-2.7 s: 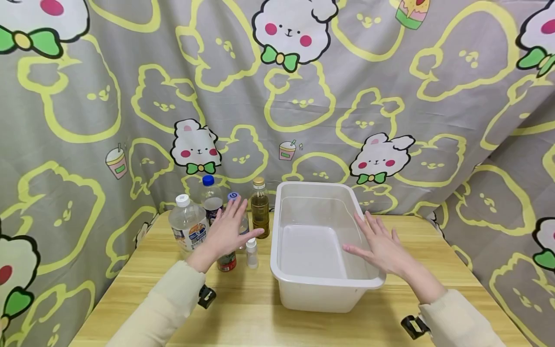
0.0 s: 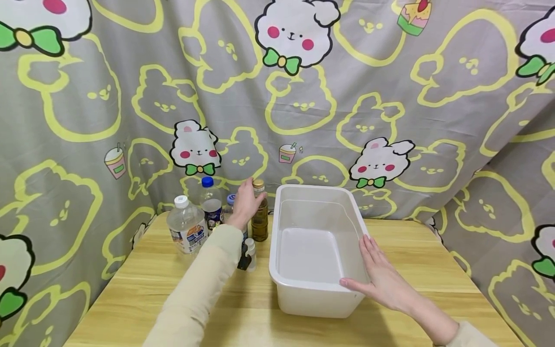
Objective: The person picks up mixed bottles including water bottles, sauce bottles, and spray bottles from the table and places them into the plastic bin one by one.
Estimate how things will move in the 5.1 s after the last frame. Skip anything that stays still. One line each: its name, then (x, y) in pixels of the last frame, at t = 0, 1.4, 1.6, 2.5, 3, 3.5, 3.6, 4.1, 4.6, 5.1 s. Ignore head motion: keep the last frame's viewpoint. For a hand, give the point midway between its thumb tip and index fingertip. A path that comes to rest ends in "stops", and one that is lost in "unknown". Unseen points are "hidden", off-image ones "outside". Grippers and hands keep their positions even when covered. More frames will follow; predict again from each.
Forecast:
oil bottle with gold cap: (259, 213) (259, 213) (259, 213) (260, 205) (259, 192) (257, 184) (258, 182) (270, 179) (290, 180) (307, 189)
left hand: (258, 185) (259, 185) (259, 185) (261, 176) (260, 159) (257, 147) (258, 144) (273, 137) (296, 138) (315, 149)

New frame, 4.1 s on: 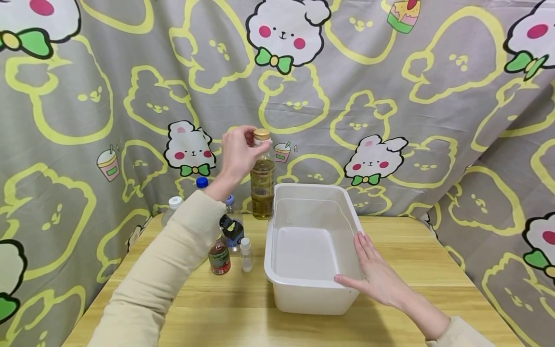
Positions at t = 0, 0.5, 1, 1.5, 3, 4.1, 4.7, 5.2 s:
oil bottle with gold cap: (262, 177) (282, 178) (299, 187) (306, 196) (315, 215) (323, 217) stops
left hand: (266, 136) (288, 137) (307, 148) (313, 161) (323, 189) (330, 191) (330, 190) (330, 184)

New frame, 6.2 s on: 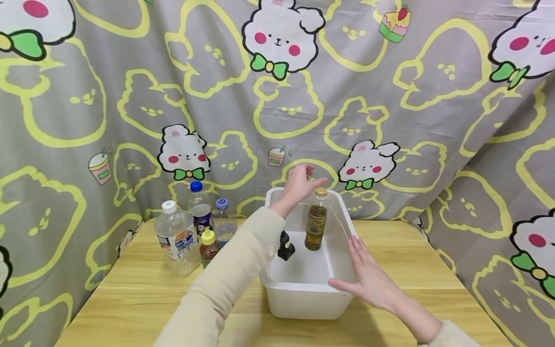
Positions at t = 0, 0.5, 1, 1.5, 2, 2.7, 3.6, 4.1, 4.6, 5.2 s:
left hand: (321, 174) (310, 182) (290, 193) (271, 205) (256, 220) (245, 236) (241, 245) stops

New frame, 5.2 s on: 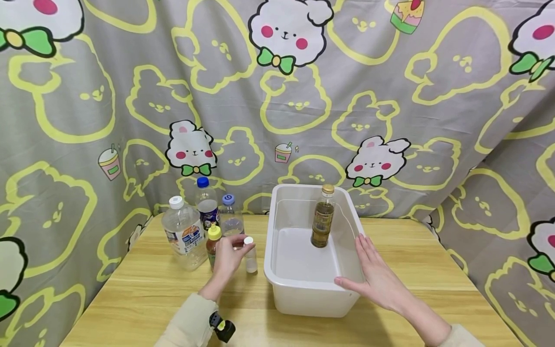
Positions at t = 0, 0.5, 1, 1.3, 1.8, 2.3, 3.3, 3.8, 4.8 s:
small clear bottle with white cap: (251, 255) (250, 252) (250, 245) (250, 238) (253, 226) (264, 214) (298, 213) (307, 216) (319, 225)
left hand: (251, 243) (250, 238) (251, 231) (251, 225) (255, 210) (268, 197) (305, 198) (314, 203) (324, 215)

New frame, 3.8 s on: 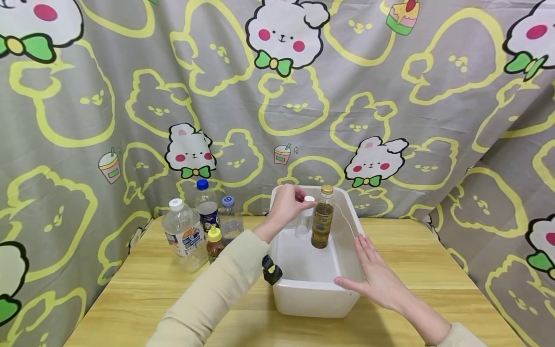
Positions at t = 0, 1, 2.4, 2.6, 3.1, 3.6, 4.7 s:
small clear bottle with white cap: (306, 216) (318, 225) (322, 242) (324, 244) (324, 247) (325, 251) (327, 252)
left hand: (313, 203) (323, 215) (327, 229) (329, 231) (329, 235) (330, 240) (331, 242)

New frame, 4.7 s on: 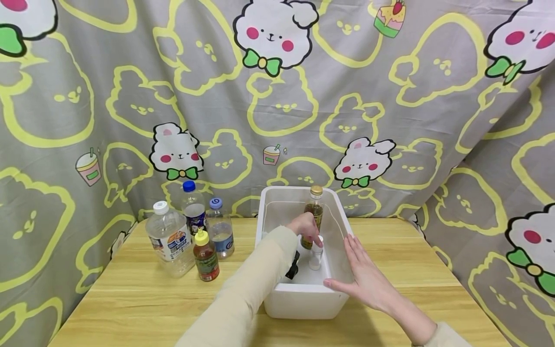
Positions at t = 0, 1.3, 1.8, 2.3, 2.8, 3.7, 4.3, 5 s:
left hand: (320, 243) (324, 225) (323, 213) (312, 209) (293, 208) (248, 205) (224, 212) (207, 223)

